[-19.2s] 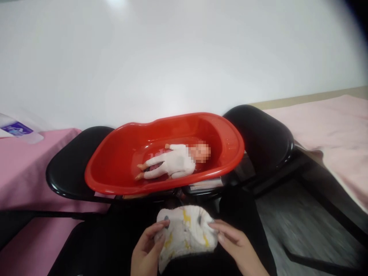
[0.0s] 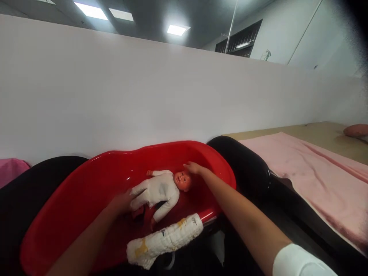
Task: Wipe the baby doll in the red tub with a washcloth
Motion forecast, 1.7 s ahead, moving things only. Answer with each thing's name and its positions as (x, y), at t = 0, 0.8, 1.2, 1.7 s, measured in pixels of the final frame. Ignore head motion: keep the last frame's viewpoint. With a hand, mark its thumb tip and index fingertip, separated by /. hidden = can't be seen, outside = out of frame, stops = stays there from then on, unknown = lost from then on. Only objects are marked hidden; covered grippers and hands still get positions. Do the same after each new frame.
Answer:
left hand: (141, 202)/(144, 189) (165, 242)/(159, 228) (164, 248)/(159, 231) (167, 237)/(169, 232)
right hand: (183, 164)/(185, 165) outside outside outside/(225, 260)

